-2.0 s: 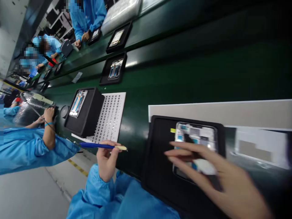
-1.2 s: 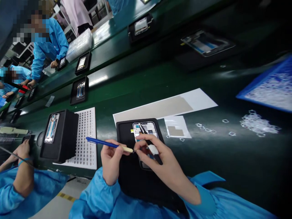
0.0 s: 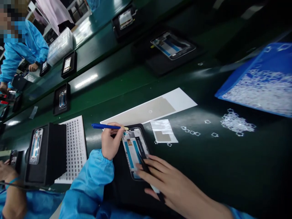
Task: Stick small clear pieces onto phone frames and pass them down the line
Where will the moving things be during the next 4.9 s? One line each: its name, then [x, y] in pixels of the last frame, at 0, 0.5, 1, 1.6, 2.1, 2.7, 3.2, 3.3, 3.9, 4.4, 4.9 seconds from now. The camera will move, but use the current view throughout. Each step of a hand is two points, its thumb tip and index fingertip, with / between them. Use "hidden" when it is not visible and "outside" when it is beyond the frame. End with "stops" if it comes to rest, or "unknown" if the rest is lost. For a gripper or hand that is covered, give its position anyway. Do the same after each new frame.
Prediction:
blue pen-shaped stick tool: [109, 127] [112, 137] [116, 138] [127, 145] [109, 152] [132, 159] [166, 161] [167, 160] [165, 164] [129, 130] [131, 131]
black tweezers with white wrap: [153, 182] [154, 140] [149, 137] [149, 137] [148, 137] [161, 137] [202, 127] [200, 125] [222, 129] [151, 134] [151, 134]
left hand: [123, 128]/[121, 126] [124, 138]/[124, 136] [128, 138]/[128, 137] [132, 140]/[132, 139] [114, 139]/[119, 142] [120, 144]/[129, 139] [161, 144]/[161, 136] [160, 143]/[161, 136] [152, 142]/[157, 135] [128, 136]/[129, 138] [129, 137]/[129, 138]
right hand: [149, 177]/[136, 172] [146, 143]/[139, 136] [141, 139]/[135, 133] [141, 139]/[135, 133] [139, 140]/[135, 134] [154, 136]/[146, 127] [177, 125]/[178, 127] [175, 125]/[182, 127] [191, 123]/[201, 128] [134, 134]/[142, 137] [136, 134]/[142, 137]

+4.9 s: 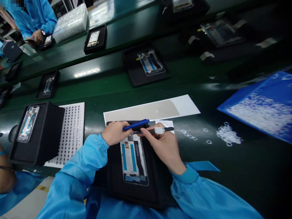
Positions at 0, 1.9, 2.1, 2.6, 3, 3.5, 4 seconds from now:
blue pen-shaped stick tool: [134, 125] hidden [106, 85] [160, 135] [156, 131] [166, 140] [106, 76]
black tweezers with white wrap: [157, 131] [169, 153] [153, 176] [172, 164] [197, 156] [237, 139] [253, 140]
black tray with phone frame: [133, 162] hidden [83, 78] stops
black tray with phone frame: [147, 66] [147, 66] [147, 66] [147, 66] [147, 66] [147, 66] [117, 70]
right hand: [141, 128]/[145, 133] [174, 160]/[154, 143] [153, 171]/[135, 163] [161, 165]/[151, 154] [190, 157]/[178, 144] [231, 142]/[216, 132] [235, 142]/[223, 131]

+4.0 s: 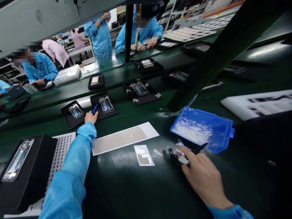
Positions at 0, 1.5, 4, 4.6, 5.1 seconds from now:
blue pen-shaped stick tool: [94, 110] [78, 119] [76, 185] [95, 183] [91, 165]
black tweezers with white wrap: [191, 155] [189, 163] [132, 174] [130, 170] [160, 158]
black tray with phone frame: [74, 113] [71, 114] [59, 117] stops
black tray with phone frame: [104, 105] [117, 193] stops
left hand: [97, 112]/[92, 111] [76, 124]/[74, 121] [91, 180]/[86, 182] [113, 175]/[109, 176] [106, 166]/[101, 165]
right hand: [182, 157]/[176, 149] [172, 156]/[174, 154] [118, 174]/[122, 169] [119, 171]/[121, 165] [154, 160]/[150, 154]

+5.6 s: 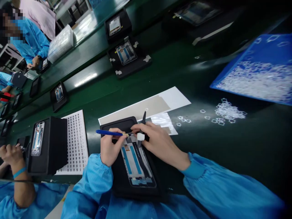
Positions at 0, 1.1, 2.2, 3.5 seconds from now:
blue pen-shaped stick tool: [112, 133] [115, 136] [161, 161] [126, 131]
black tweezers with white wrap: [142, 130] [142, 131] [208, 119] [149, 135]
left hand: [125, 135]/[123, 134] [124, 136]/[123, 135] [143, 139]/[149, 134] [127, 138]/[127, 140]
right hand: [143, 135]/[130, 129] [142, 137]/[131, 131] [187, 117]/[178, 117] [132, 135]/[140, 139]

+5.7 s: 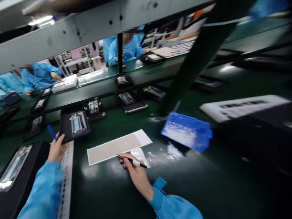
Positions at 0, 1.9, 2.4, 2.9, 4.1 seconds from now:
blue pen-shaped stick tool: [53, 134] outside outside outside [91, 177]
black tweezers with white wrap: [132, 161] hidden hidden hidden [126, 179]
black tray with phone frame: [75, 124] [63, 118] stops
black tray with taped corners and phone frame: [94, 109] hidden hidden hidden [119, 201]
left hand: [65, 137]/[61, 132] [25, 213]/[37, 215] [49, 217]/[51, 213] [48, 210]/[47, 210] [105, 175]/[102, 175]

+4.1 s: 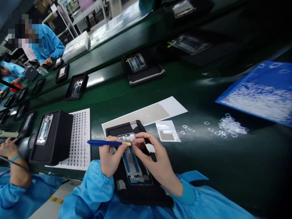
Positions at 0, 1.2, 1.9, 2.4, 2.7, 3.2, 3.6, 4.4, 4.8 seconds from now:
blue pen-shaped stick tool: [109, 143] [104, 138] [117, 136] [126, 143] [102, 134] [134, 152] [166, 161] [168, 157] [169, 156]
black tweezers with white wrap: [150, 149] [207, 136] [145, 137] [144, 137] [144, 137] [147, 136] [202, 123] [194, 126] [208, 125]
left hand: [125, 143]/[121, 142] [118, 138]/[114, 137] [127, 137]/[126, 136] [131, 138]/[130, 138] [117, 133]/[120, 135] [122, 142]/[129, 138] [149, 140]/[156, 136] [157, 139]/[164, 135] [158, 140]/[164, 137]
right hand: [135, 144]/[136, 138] [199, 130]/[193, 123] [140, 137]/[132, 130] [142, 137]/[132, 129] [140, 136]/[132, 130] [142, 134]/[135, 127] [185, 121]/[181, 123] [177, 124]/[183, 129] [187, 121]/[196, 126]

